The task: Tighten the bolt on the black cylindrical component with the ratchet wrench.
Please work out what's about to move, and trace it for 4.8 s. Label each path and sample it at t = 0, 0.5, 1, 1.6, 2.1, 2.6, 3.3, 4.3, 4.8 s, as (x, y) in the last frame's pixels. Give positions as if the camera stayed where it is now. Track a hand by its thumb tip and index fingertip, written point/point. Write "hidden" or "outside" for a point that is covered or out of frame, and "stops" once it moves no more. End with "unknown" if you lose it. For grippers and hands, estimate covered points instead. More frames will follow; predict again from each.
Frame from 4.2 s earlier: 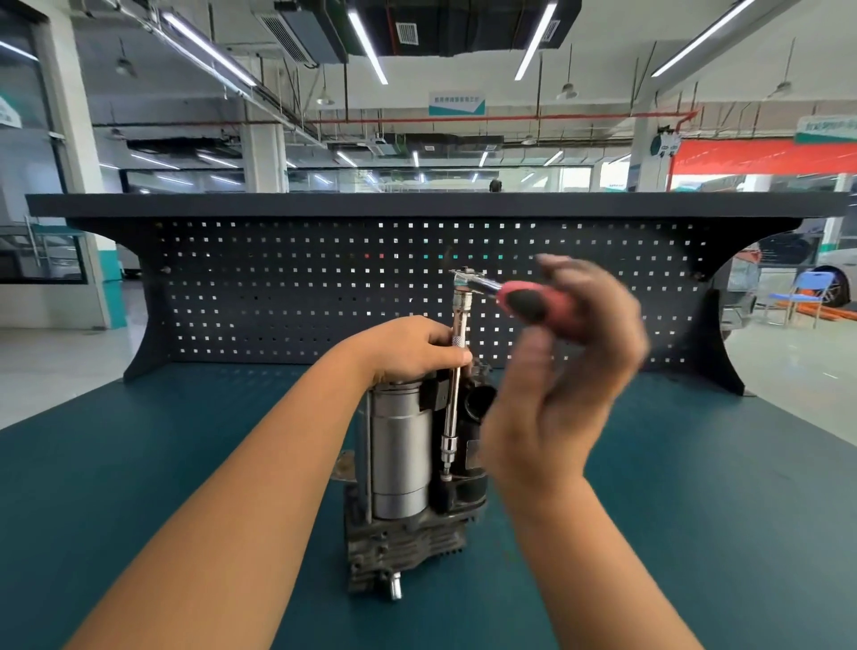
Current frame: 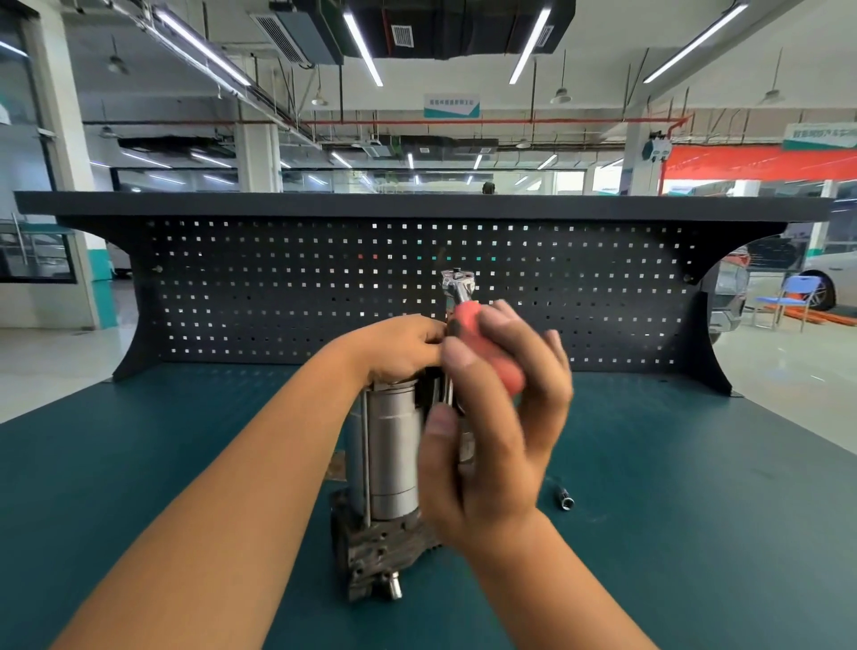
red-handled ratchet wrench with extension: hidden (516, 285) (527, 292) (483, 298) (476, 305) (469, 312) (516, 287) (427, 295) (407, 294)
left hand: (457, 354)/(455, 361) (467, 352)/(465, 370) (477, 350)/(474, 360) (467, 353)/(468, 364) unknown

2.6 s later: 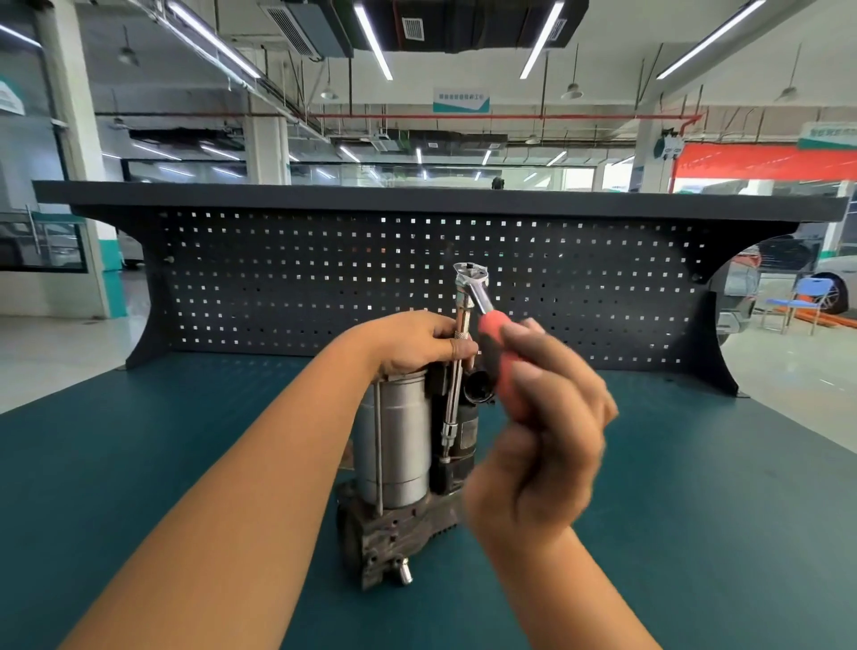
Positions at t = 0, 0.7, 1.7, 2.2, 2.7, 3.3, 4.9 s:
red-handled ratchet wrench with extension: (482, 300) (524, 282) (440, 284) (420, 285) (481, 294) (526, 282) (476, 289)
compressor body with silver and black cylinders: (412, 466) (411, 469) hidden hidden (411, 471) (412, 469) (378, 471)
left hand: (463, 339)/(466, 353) (478, 346)/(474, 369) unknown
right hand: (527, 410)/(510, 373) (612, 286)/(610, 277) (315, 383)/(298, 276) (248, 355)/(234, 301) (494, 398)/(515, 339) (603, 311)/(648, 276) (430, 405)/(454, 283)

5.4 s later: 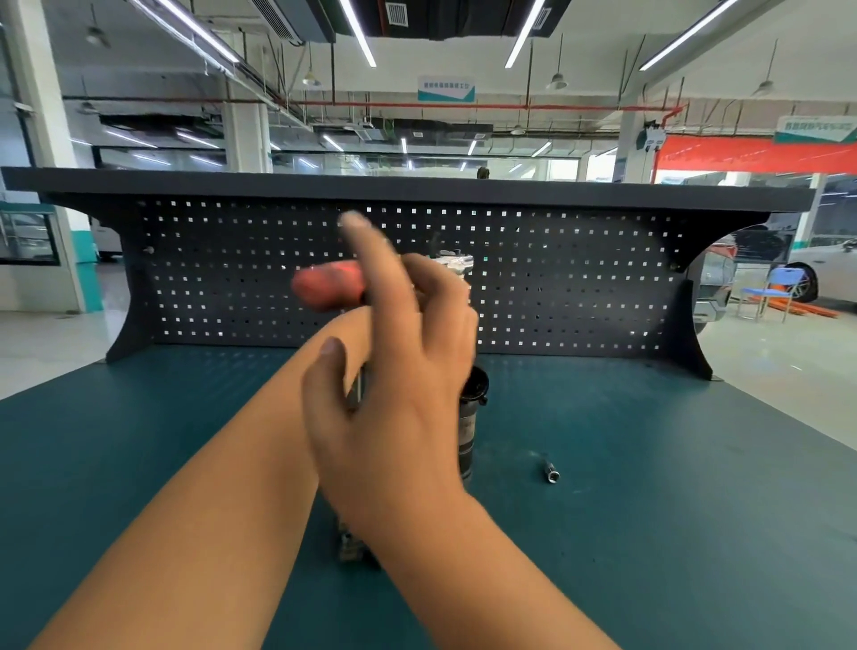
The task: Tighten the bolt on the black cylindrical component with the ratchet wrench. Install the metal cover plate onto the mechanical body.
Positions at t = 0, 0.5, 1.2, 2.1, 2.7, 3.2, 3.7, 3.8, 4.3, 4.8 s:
red-handled ratchet wrench with extension: (428, 268) (449, 271) (748, 125) (588, 510) (589, 515) (576, 509) stops
compressor body with silver and black cylinders: (384, 455) (402, 455) (405, 452) (406, 457) (408, 456) (405, 460) (416, 484) (422, 481) (439, 460) (422, 468)
right hand: (333, 344)/(336, 211) (418, 216)/(437, 257) (804, 148)/(793, 136) (595, 582)/(578, 571) (610, 571)/(592, 560) (525, 523)/(497, 482) (388, 557)/(436, 450) (371, 559)/(437, 448) (402, 495)/(425, 462) (404, 476)/(425, 468)

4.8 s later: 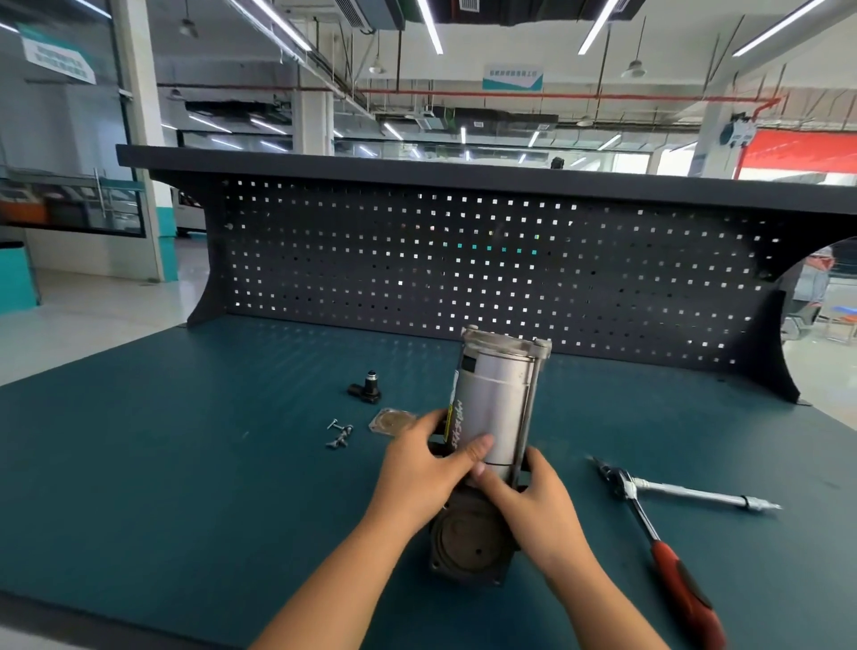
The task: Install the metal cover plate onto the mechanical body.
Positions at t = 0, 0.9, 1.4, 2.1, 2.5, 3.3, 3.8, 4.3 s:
compressor body with silver and black cylinders: (485, 456) (511, 479) (514, 456) (496, 453) (497, 444) (498, 451) stops
square metal cover plate: (392, 422) (392, 422) (392, 422) (392, 422) (401, 419) (408, 417) (483, 388) (507, 417)
left hand: (493, 431)/(479, 416) (522, 409)/(476, 426) (488, 384)/(484, 426) (528, 438)/(499, 385) (414, 438)/(422, 432) (387, 395)/(384, 413) (434, 355)/(460, 351) (484, 381)/(489, 406)
right hand: (466, 462)/(486, 457) (524, 428)/(521, 476) (531, 403)/(536, 451) (534, 391)/(503, 422) (515, 475)/(517, 393) (511, 478)/(521, 394) (512, 472)/(531, 382) (510, 471)/(519, 388)

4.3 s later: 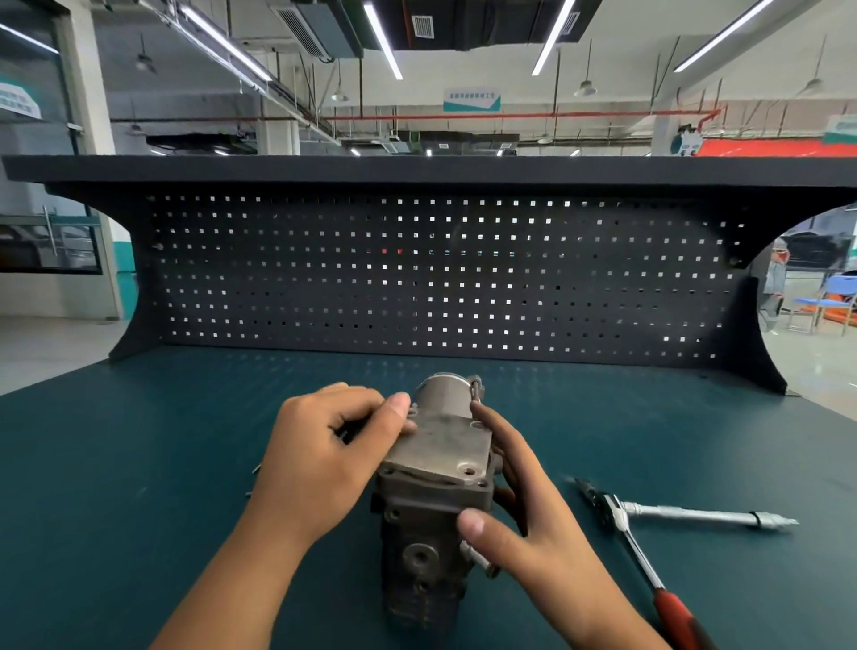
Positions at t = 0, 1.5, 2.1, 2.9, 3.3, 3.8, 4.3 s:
compressor body with silver and black cylinders: (431, 499) (431, 504) (431, 502) (423, 488) (411, 453) (407, 496) (420, 526)
square metal cover plate: (439, 448) (437, 449) (440, 444) (428, 429) (409, 455) (402, 600) outside
left hand: (406, 398)/(421, 431) (421, 514)/(426, 420) (426, 506)/(418, 418) (430, 515)/(429, 411) (408, 557)/(409, 428) outside/(395, 505) outside/(413, 528)
right hand: (450, 525)/(465, 403) (473, 506)/(462, 419) (481, 487)/(466, 414) (471, 469)/(459, 405) (447, 520)/(437, 425) outside/(455, 482) outside/(473, 518)

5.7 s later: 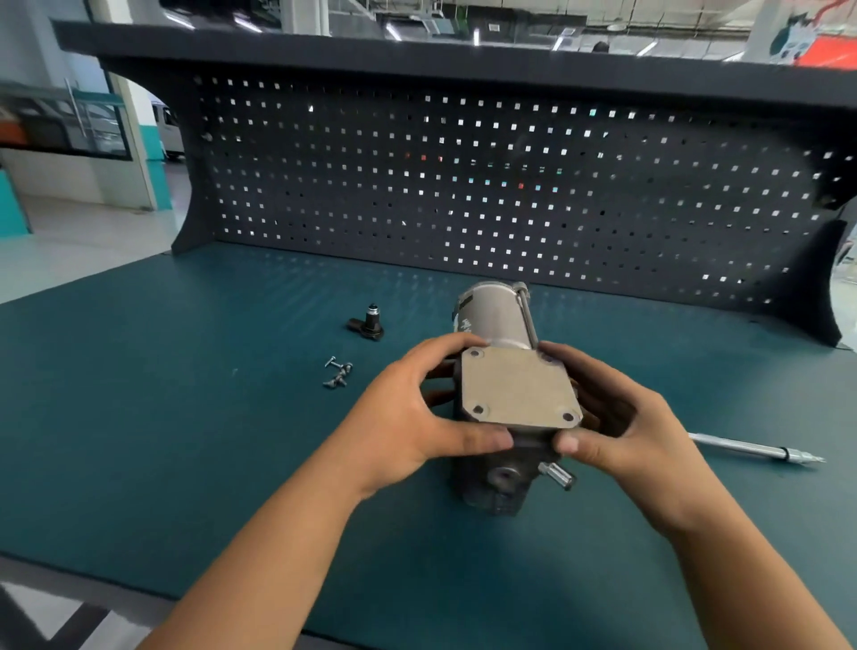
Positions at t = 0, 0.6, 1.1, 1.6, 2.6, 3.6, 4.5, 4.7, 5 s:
square metal cover plate: (518, 387) (518, 365) stops
small silver cover bolt: hidden hidden (330, 371) (488, 358) (489, 367) stops
left hand: (513, 456)/(502, 351) (457, 360)/(446, 301) (326, 381)/(331, 365) (497, 357)/(505, 338) (496, 367)/(504, 347) (483, 364)/(496, 344) (466, 345)/(496, 346) (502, 356)/(506, 336) (479, 329)/(505, 328)
right hand: (528, 453)/(534, 353) (549, 423)/(536, 340) (542, 425)/(536, 342) stops

